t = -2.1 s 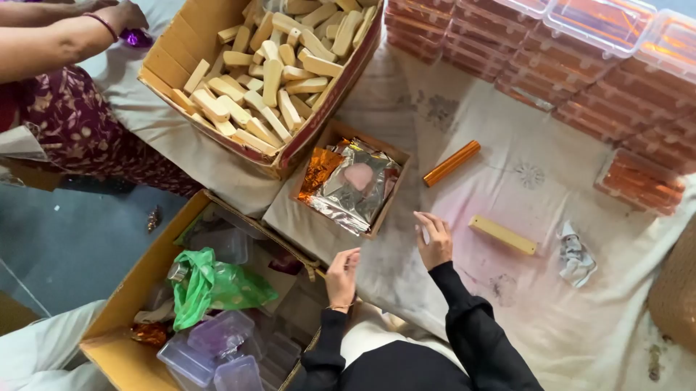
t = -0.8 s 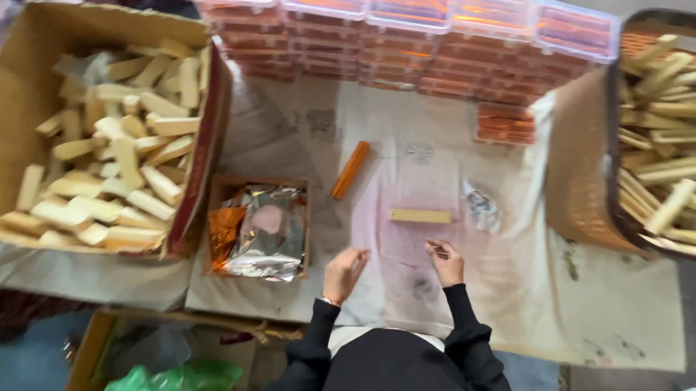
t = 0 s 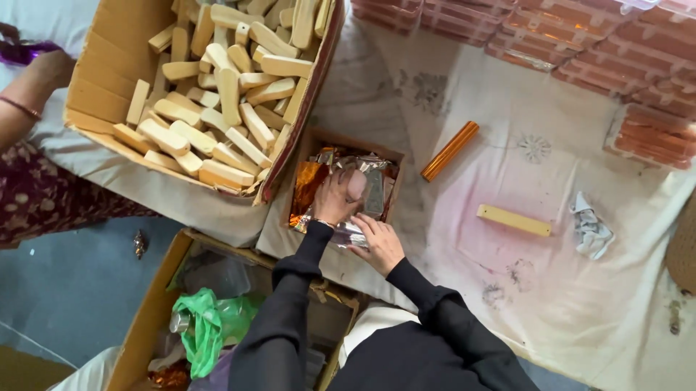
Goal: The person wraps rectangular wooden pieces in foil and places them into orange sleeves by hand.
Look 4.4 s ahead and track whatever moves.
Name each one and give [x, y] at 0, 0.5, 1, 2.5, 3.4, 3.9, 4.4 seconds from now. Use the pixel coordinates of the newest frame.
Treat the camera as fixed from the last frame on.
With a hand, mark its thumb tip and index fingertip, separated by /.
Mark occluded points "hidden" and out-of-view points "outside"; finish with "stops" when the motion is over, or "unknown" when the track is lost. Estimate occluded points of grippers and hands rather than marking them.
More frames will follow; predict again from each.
silver and orange foil sheet: [363, 204] [361, 199] [344, 232] [539, 220] [547, 212] [511, 211] [486, 200]
pale pink stone: [355, 182] [333, 169] [325, 177] [356, 199] stops
rectangular wooden piece: [514, 220] [514, 220] [514, 220] hidden hidden hidden [491, 219]
left hand: [359, 204]/[351, 166] [346, 180]/[323, 158] [338, 186]/[318, 166] [472, 229]/[453, 204] [484, 241]/[483, 219] [493, 236]/[496, 232] [483, 220]/[483, 216]
right hand: [347, 251]/[352, 217] [358, 243]/[359, 236] [375, 246]/[374, 237] [525, 266]/[529, 258] [509, 244]/[512, 238] [513, 243]/[513, 237] [502, 235]/[520, 210]

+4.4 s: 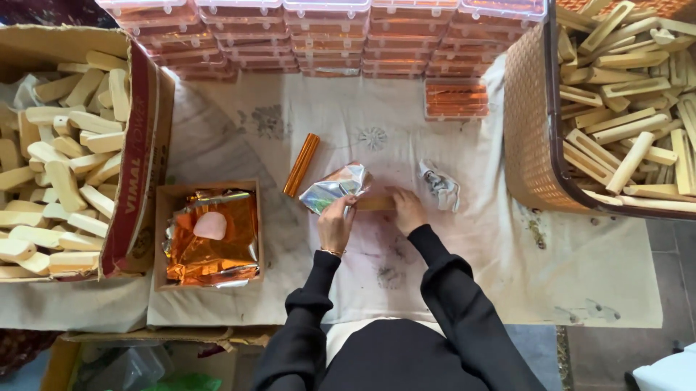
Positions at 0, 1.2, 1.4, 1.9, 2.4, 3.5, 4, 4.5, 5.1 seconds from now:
silver and orange foil sheet: [334, 188] [378, 186] stops
rectangular wooden piece: [374, 203] [416, 203] [377, 206] [379, 206] [379, 209] [383, 213] stops
left hand: [357, 206]/[354, 203] [396, 246]/[399, 224] [393, 245]/[398, 226] [364, 243]/[355, 227] [354, 231]/[347, 215] [365, 225]/[359, 204] [361, 224]/[357, 203] [368, 230]/[361, 201] [366, 220]/[369, 209]
right hand: [390, 213]/[393, 187] [425, 220]/[433, 205] [387, 217]/[392, 201] [389, 215]/[393, 197] [392, 218]/[391, 202] [400, 226]/[395, 202] stops

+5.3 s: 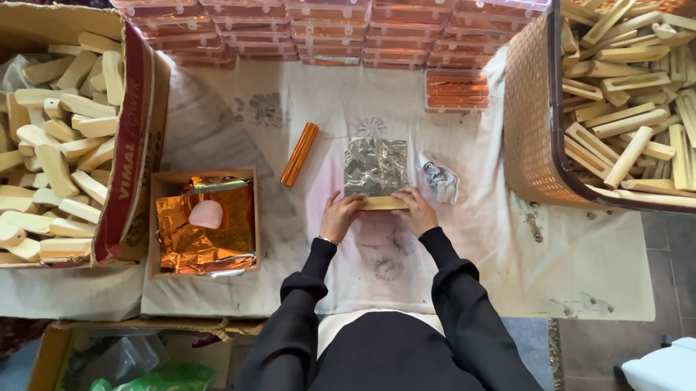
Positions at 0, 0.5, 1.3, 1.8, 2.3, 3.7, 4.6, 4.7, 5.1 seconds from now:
silver and orange foil sheet: [375, 172] [375, 172] [377, 165] [376, 165] [377, 166] [368, 178] [370, 184] [371, 183] [373, 189]
left hand: [362, 211]/[364, 202] [362, 199]/[362, 194] [360, 190]/[360, 177] [364, 195]/[367, 186] [365, 196]/[369, 186] [350, 188]/[341, 173] [352, 191]/[345, 178] [352, 192]/[345, 173] [349, 197]/[343, 181]
right hand: [393, 212]/[394, 194] [394, 198]/[395, 190] [390, 187]/[396, 183] [385, 194]/[388, 179] [389, 202]/[386, 181] [389, 203]/[385, 184] [387, 205]/[384, 186] [388, 206]/[385, 186] [386, 201]/[398, 171]

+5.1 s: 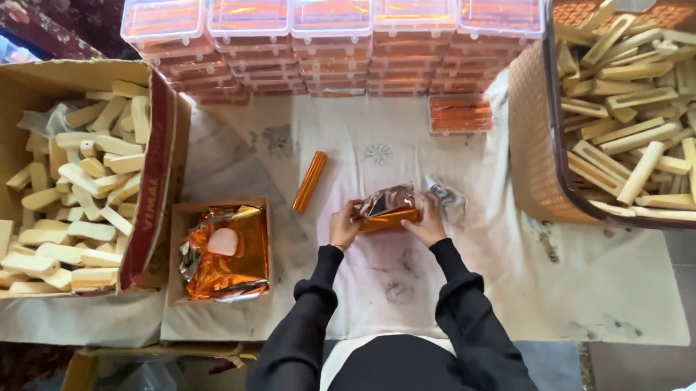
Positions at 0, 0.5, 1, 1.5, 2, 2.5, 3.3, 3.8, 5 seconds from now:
silver and orange foil sheet: [388, 210] [387, 215] [388, 217] [392, 215] [387, 224] [385, 222] [387, 216] [386, 217] [335, 179]
left hand: [366, 216]/[359, 201] [367, 218]/[363, 217] [366, 216]/[372, 210] [373, 225]/[376, 205] [371, 223]/[369, 221] [368, 219]/[370, 216] [373, 222]/[375, 218] [370, 216]/[372, 215] [330, 207]/[319, 194]
right hand: [402, 220]/[413, 190] [410, 217]/[411, 199] [412, 213]/[415, 206] [412, 220]/[409, 209] [411, 216]/[411, 211] [403, 222]/[405, 207] [404, 215]/[402, 208] [400, 220]/[402, 204] [399, 233]/[405, 216]

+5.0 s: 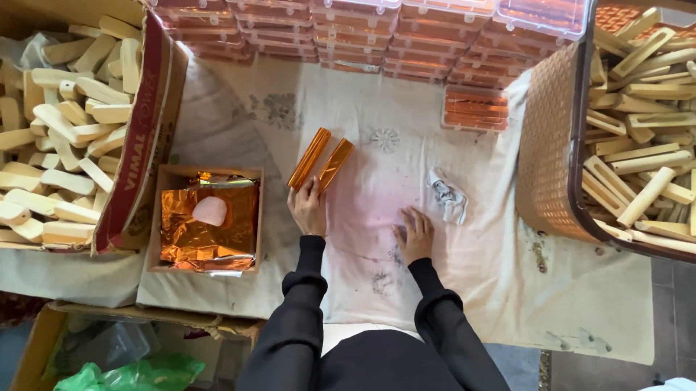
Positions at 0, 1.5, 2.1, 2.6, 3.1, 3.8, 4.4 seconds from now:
silver and orange foil sheet: [334, 164] [314, 163] stops
crumpled white rag: [447, 197] [447, 197] [417, 212] [385, 254] [395, 242] [393, 244] [395, 250]
rounded wooden piece: [646, 197] [646, 197] [646, 197] [646, 197] [646, 197] [656, 169] [664, 145]
left hand: [325, 192]/[315, 178] [372, 251]/[377, 243] [378, 268]/[381, 257] [388, 236]/[391, 231] [390, 228]/[386, 234] [384, 234]/[379, 241] [388, 236]/[384, 242]
right hand: [393, 227]/[401, 210] [394, 223]/[401, 207] [422, 202]/[419, 194] [432, 239]/[427, 230] [644, 173]/[649, 170] [566, 195]/[574, 178] [629, 161]/[654, 155]

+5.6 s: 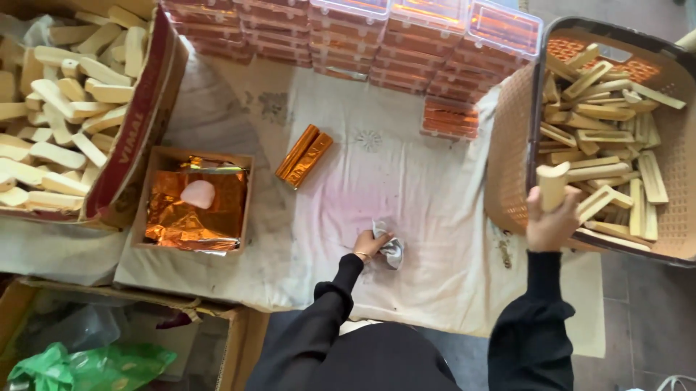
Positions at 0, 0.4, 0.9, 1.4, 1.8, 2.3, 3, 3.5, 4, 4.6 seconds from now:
crumpled white rag: [388, 247] [371, 243] [340, 245] [415, 222] [415, 225] [365, 220] [381, 217] [369, 221] [371, 219] [396, 208]
rounded wooden piece: [552, 187] [388, 204] [363, 205] [369, 201] [382, 205] [388, 215] [386, 216] [381, 214] stops
slotted wooden piece: [557, 180] [390, 201] [362, 195] [373, 193] stops
left hand: [392, 233]/[389, 240] [378, 233]/[373, 241] [342, 234]/[347, 233] [344, 211]/[336, 199] [357, 218]/[351, 214] [356, 227]/[357, 222] [356, 229]/[357, 223] [348, 225]/[349, 219] [350, 226]/[351, 220] [354, 226]/[354, 221]
right hand: [538, 187]/[560, 190] [395, 217]/[395, 197] [357, 223]/[366, 191] [424, 230]/[420, 219] [419, 235]/[420, 227] [375, 232]/[365, 222] [378, 226]/[377, 214] [374, 228]/[366, 218] [376, 226]/[370, 219] [397, 220]/[386, 204]

